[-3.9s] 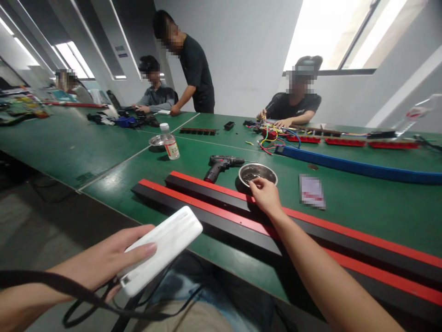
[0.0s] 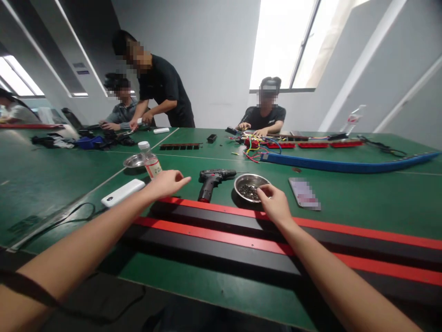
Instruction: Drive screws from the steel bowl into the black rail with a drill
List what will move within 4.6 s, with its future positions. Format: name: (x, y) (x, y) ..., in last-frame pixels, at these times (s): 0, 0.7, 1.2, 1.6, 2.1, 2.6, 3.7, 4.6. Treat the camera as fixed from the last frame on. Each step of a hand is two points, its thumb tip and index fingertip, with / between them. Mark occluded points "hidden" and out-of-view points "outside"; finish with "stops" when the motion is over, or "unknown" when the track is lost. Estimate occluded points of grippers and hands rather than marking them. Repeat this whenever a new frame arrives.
black cordless drill: (211, 180) (206, 174) (205, 185) (202, 197) (202, 200) stops
left hand: (189, 178)/(181, 183) (211, 178)/(207, 177) (212, 188)/(212, 189) (211, 200)/(211, 204) (211, 205)/(210, 210) stops
right hand: (258, 189)/(257, 192) (258, 191)/(255, 192) (250, 194)/(253, 193) (245, 192)/(248, 191) (255, 182)/(254, 184) (263, 183)/(264, 184) (264, 183)/(265, 186) (263, 187)/(265, 188)

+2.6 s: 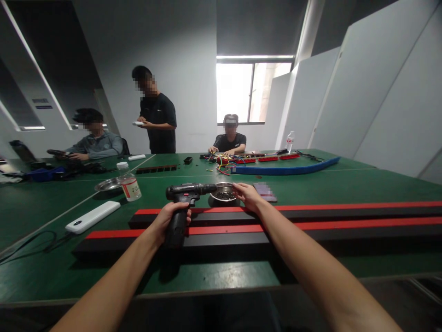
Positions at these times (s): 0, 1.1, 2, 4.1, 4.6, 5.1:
black cordless drill: (182, 203) (182, 203) (182, 203) (170, 172) (174, 170) (191, 167)
left hand: (189, 205)/(190, 211) (189, 206)/(189, 210) (190, 204)/(190, 210) (174, 180)/(172, 179) (176, 180)/(173, 173) (190, 177)/(179, 165)

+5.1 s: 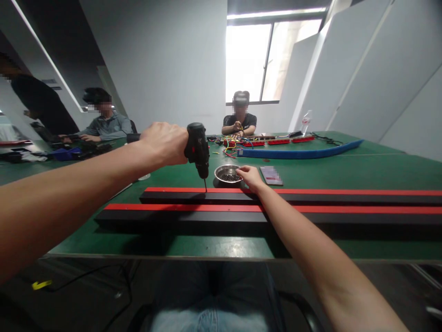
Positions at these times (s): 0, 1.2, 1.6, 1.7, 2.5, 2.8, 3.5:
black cordless drill: (195, 148) (178, 178) (181, 184) stops
left hand: (194, 157)/(182, 145) (186, 178)/(186, 181) (190, 184)/(190, 189) stops
right hand: (235, 171)/(235, 172) (224, 184)/(227, 180) (226, 178)/(227, 180) (227, 179)/(227, 180) (229, 172)/(229, 173) (234, 165)/(234, 171) (234, 165)/(237, 172)

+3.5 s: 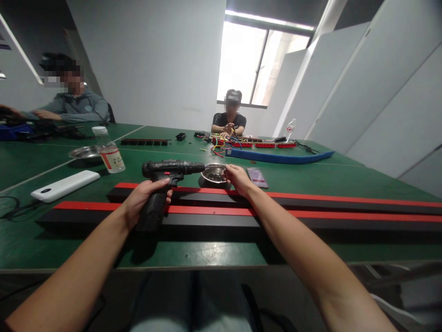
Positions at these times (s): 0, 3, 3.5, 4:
black cordless drill: (160, 183) hidden (149, 170) hidden
right hand: (223, 164)/(225, 172) (220, 165)/(223, 172) (220, 167)/(223, 172) (221, 176)/(220, 175)

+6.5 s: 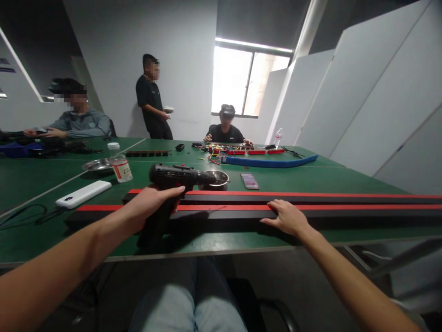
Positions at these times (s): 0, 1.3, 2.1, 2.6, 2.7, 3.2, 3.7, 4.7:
black cordless drill: (169, 189) (185, 184) (186, 188) stops
long black rail with red top: (249, 216) (239, 217) stops
left hand: (189, 187)/(183, 198) (187, 182)/(190, 188) (193, 185)/(195, 191) (192, 185)/(194, 193) (193, 185)/(194, 193) (192, 184)/(196, 192) stops
right hand: (260, 219)/(265, 208) (207, 183)/(208, 182) (225, 173)/(224, 176) (230, 168)/(229, 176) stops

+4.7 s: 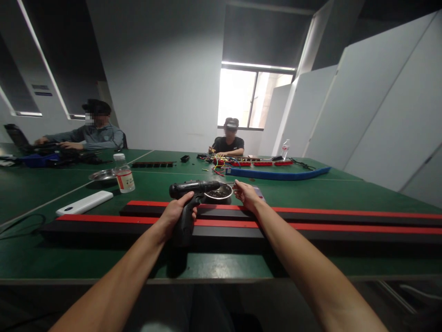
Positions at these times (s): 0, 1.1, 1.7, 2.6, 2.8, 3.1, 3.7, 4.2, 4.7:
black cordless drill: (186, 200) (186, 201) (195, 187) (235, 163) (235, 164) (236, 164) (217, 172) (164, 190) (160, 193)
left hand: (194, 194)/(198, 204) (195, 195)/(198, 206) (208, 191)/(201, 195) (226, 170)/(225, 163) (227, 171)/(226, 164) (228, 171)/(227, 163) (215, 188)/(214, 185) (174, 198)/(172, 200) (170, 199)/(167, 203)

